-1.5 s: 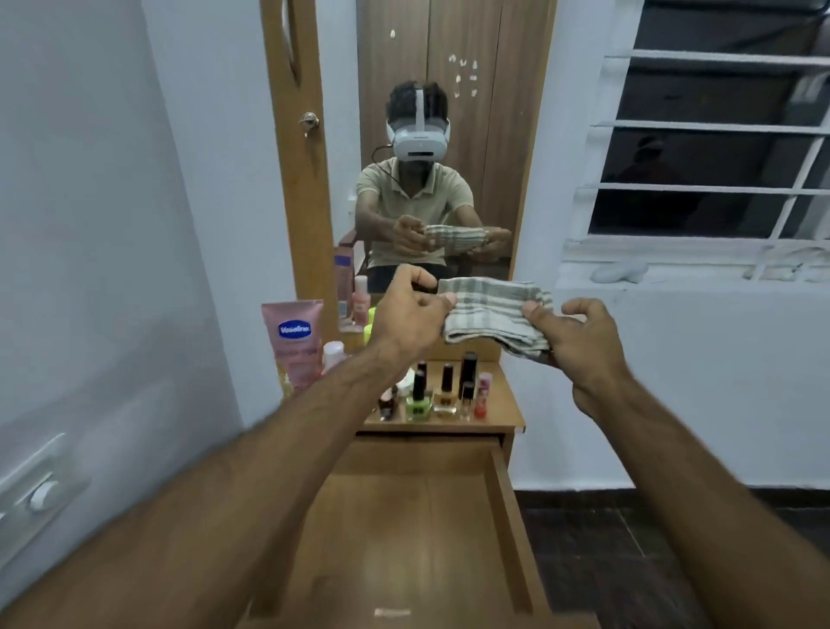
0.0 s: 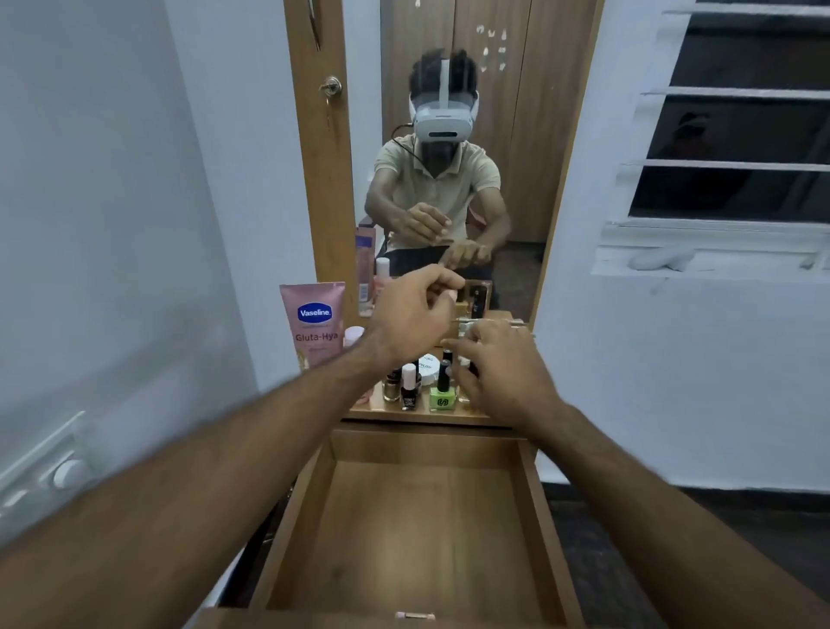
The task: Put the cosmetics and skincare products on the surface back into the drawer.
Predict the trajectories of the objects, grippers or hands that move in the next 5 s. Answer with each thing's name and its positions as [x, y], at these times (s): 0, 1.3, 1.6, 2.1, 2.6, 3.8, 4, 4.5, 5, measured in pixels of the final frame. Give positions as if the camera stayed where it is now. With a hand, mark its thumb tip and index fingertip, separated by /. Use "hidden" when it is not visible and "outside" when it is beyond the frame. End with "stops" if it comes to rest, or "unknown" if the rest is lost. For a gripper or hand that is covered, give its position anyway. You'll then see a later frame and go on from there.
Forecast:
green nail polish bottle: [442, 392] [476, 496] [499, 470] [500, 470] [492, 472] stops
clear nail polish bottle with black cap: [449, 385] [449, 385] [449, 385] [449, 385] [449, 385] [460, 465] [465, 475] [499, 479] [494, 484]
left hand: [451, 290]/[461, 281] [451, 529]/[441, 487] [452, 528]/[447, 484] [462, 501]/[457, 467] [448, 479]/[449, 448] [461, 473]/[454, 474] [462, 478]/[456, 456] [449, 478]/[444, 438] [448, 481]/[447, 442]
right hand: [448, 363]/[442, 340] [488, 468]/[483, 449] [510, 446]/[508, 431] [520, 453]/[502, 435] [462, 373]/[450, 345] [467, 439]/[457, 425] [479, 445]/[470, 437] [516, 459]/[506, 444] [498, 421]/[489, 406]

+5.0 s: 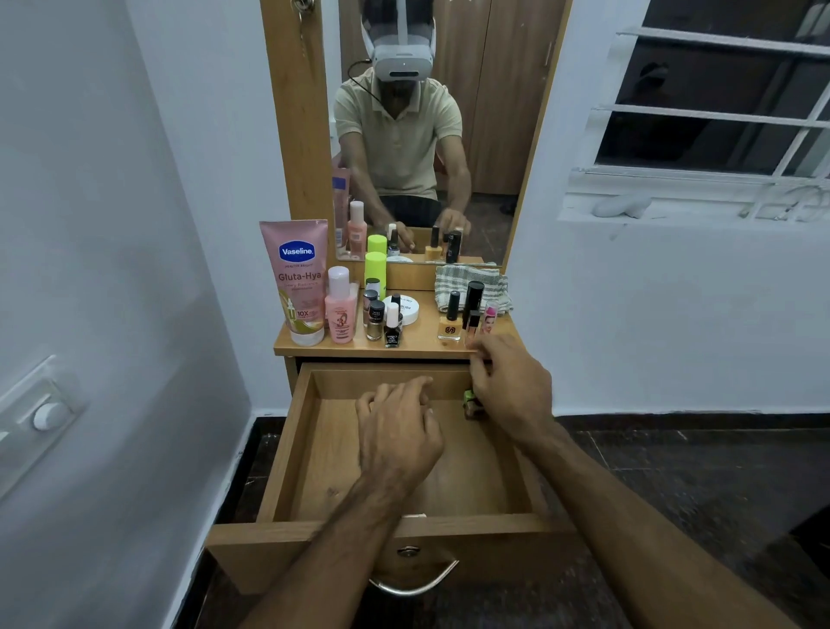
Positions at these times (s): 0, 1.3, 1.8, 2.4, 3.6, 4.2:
amber nail polish bottle: [450, 323] [434, 392] [478, 421] stops
dark nail polish with white cap: [392, 326] [392, 326] [392, 326] [392, 326] [409, 351] [440, 390]
left hand: [432, 406]/[429, 373] [443, 398]/[431, 399] [433, 415]/[430, 394] [432, 415]/[430, 391] [421, 398]/[410, 378] [431, 402]/[413, 366]
right hand: [476, 351]/[467, 339] [447, 361]/[439, 356] [491, 395]/[480, 388] [486, 393]/[481, 383] [410, 334]/[408, 317] [438, 373]/[438, 372]

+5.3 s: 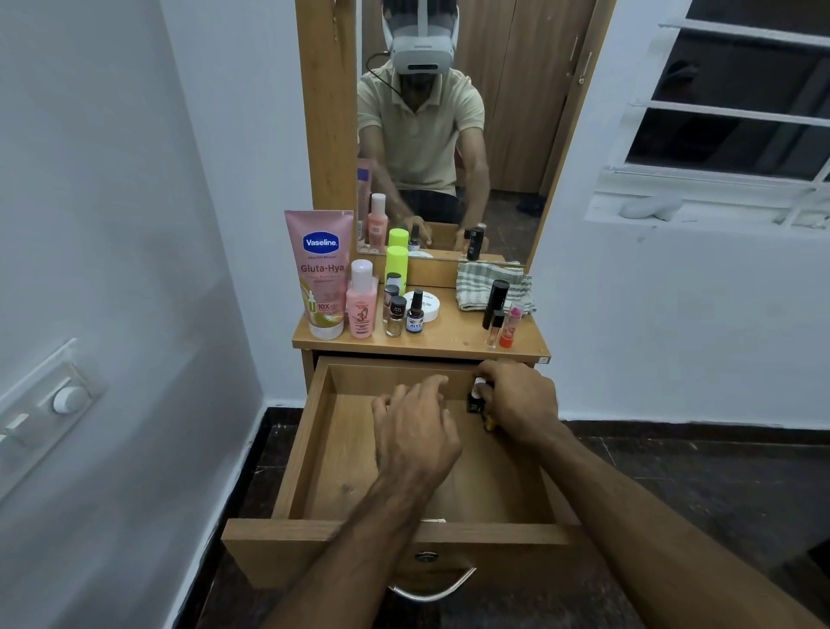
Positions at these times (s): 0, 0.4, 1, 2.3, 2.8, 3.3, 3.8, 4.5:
slim lip gloss with black cap: [495, 328] [495, 328] [461, 378] [512, 426] [511, 424] [511, 431] hidden hidden
pink and red lip balm: [510, 327] [510, 327] [510, 327] [510, 327] [510, 327] [515, 332] [515, 440] [516, 446]
right hand: [481, 377]/[475, 371] [494, 322]/[498, 291] [471, 367]/[459, 358] [519, 412]/[520, 406] [518, 419]/[526, 405] [510, 316]/[516, 301] [510, 420]/[507, 418] [514, 441]/[511, 422]

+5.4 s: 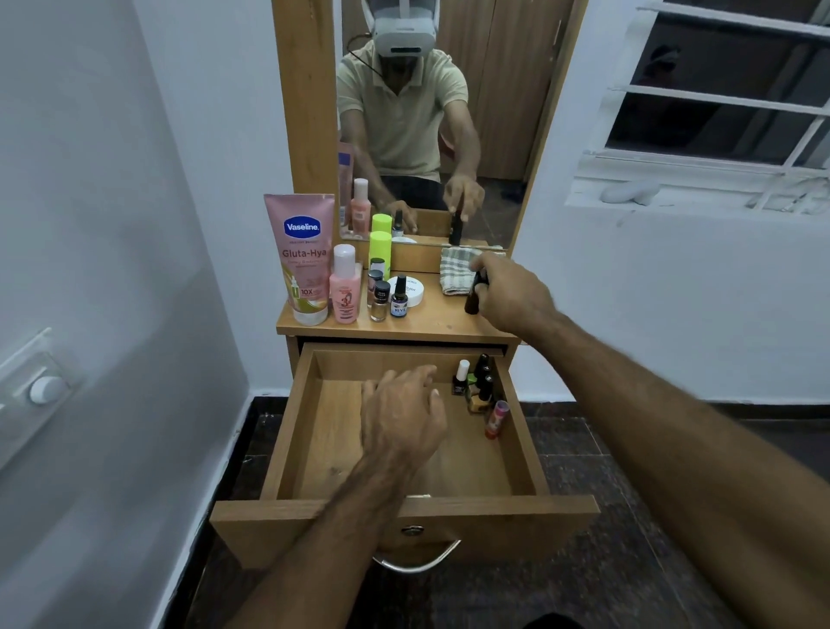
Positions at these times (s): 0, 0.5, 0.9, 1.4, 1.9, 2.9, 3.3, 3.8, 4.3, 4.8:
black cosmetic tube: [475, 293] [481, 410] [501, 439] stops
small dark bottle with blue-white label: [399, 298] [399, 298] [399, 298] [399, 298] [399, 298] [473, 412] [461, 396] stops
bronze nail polish bottle: [379, 302] [379, 302] [379, 302] [379, 302] [379, 302] [379, 302] [379, 302] [379, 302] [385, 309] [427, 356]
left hand: [437, 384]/[433, 357] [424, 391]/[429, 361] [427, 392]/[431, 367] [423, 389]/[427, 357] [425, 396]/[430, 359] [426, 391]/[430, 367] [425, 390]/[430, 365] [419, 384]/[421, 355] [403, 387]/[408, 363] [429, 368]/[416, 359]
right hand: [478, 288]/[472, 266] [484, 395]/[477, 385] [504, 431]/[496, 416] [501, 421]/[491, 398] [417, 315]/[408, 268] [478, 396]/[476, 396] [467, 382]/[464, 382] [423, 330]/[421, 314] [386, 302]/[394, 290] [432, 348]/[421, 340]

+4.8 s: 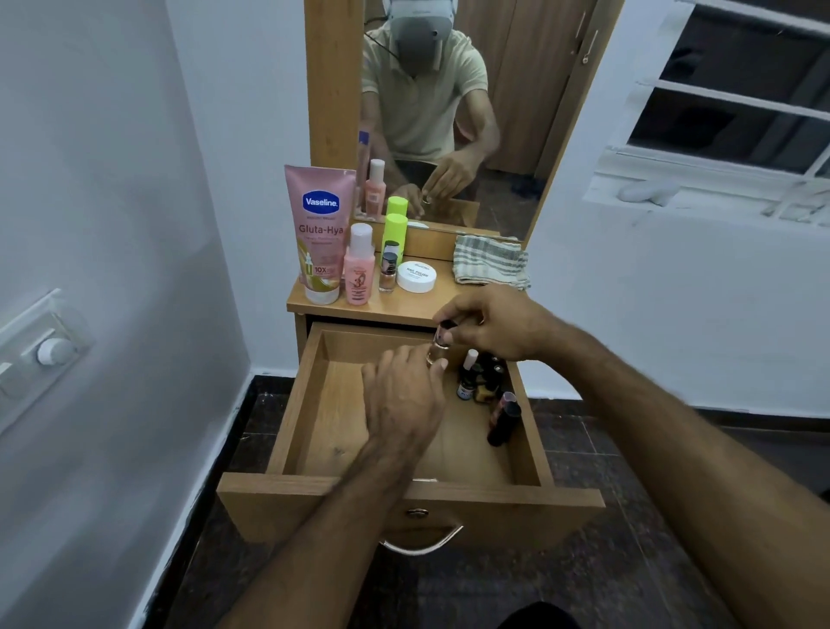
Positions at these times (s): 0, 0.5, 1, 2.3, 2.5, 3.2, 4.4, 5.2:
bronze nail polish bottle: [440, 342] [462, 372] [477, 402] stops
copper-pink nail polish bottle: [388, 272] [388, 272] [388, 272] [388, 272] [402, 286] [482, 411] [475, 415] [475, 415]
left hand: [441, 354]/[427, 344] [460, 375]/[442, 345] [439, 374]/[431, 342] [437, 382]/[429, 359] [437, 387]/[428, 362] [433, 383]/[430, 366] [431, 383]/[429, 362] [431, 383]/[419, 334]
right hand: [445, 334]/[435, 326] [470, 364]/[469, 358] [477, 390]/[472, 377] [394, 284]/[386, 247] [399, 278]/[397, 266] [485, 407]/[481, 391] [482, 368]/[493, 366] [390, 271]/[389, 241]

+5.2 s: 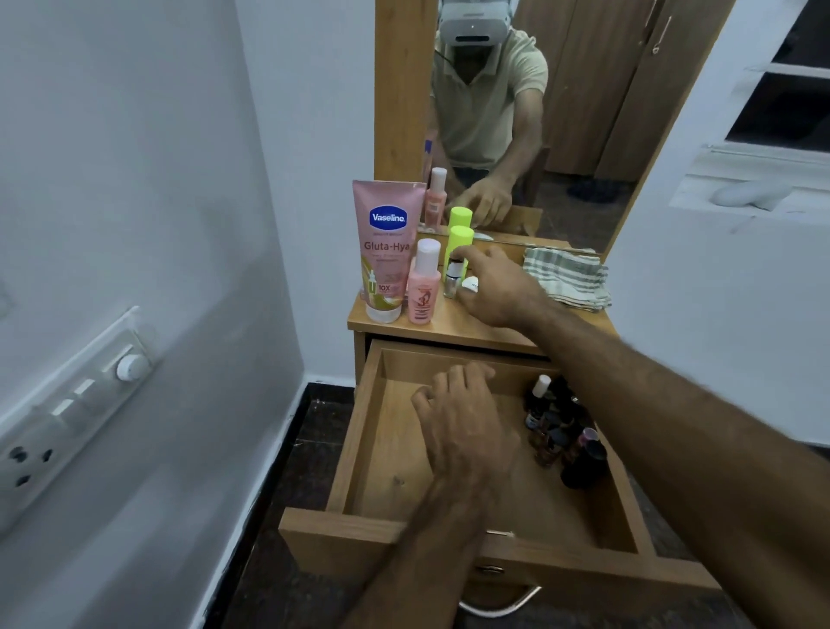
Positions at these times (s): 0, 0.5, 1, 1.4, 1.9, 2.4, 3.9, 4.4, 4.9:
silver nail polish bottle: [454, 278] [491, 312] [566, 459] [560, 472] stops
round white jar: [471, 285] [471, 285] [471, 285] [471, 285] [471, 285] [471, 285] [493, 410] [500, 405] [509, 409]
left hand: [501, 416]/[489, 361] [491, 414]/[490, 370] [493, 412]/[491, 379] [494, 414]/[489, 378] [495, 411]/[489, 377] [494, 410]/[488, 374] [469, 402]/[469, 362] [472, 395]/[466, 361] [478, 409]/[473, 362]
right hand: [455, 289]/[453, 256] [499, 295]/[493, 284] [566, 449]/[560, 436] [563, 467]/[548, 446] [564, 467]/[565, 448] [556, 415]/[553, 404] [481, 421]/[493, 405] [509, 417]/[514, 413] [476, 281]/[475, 225]

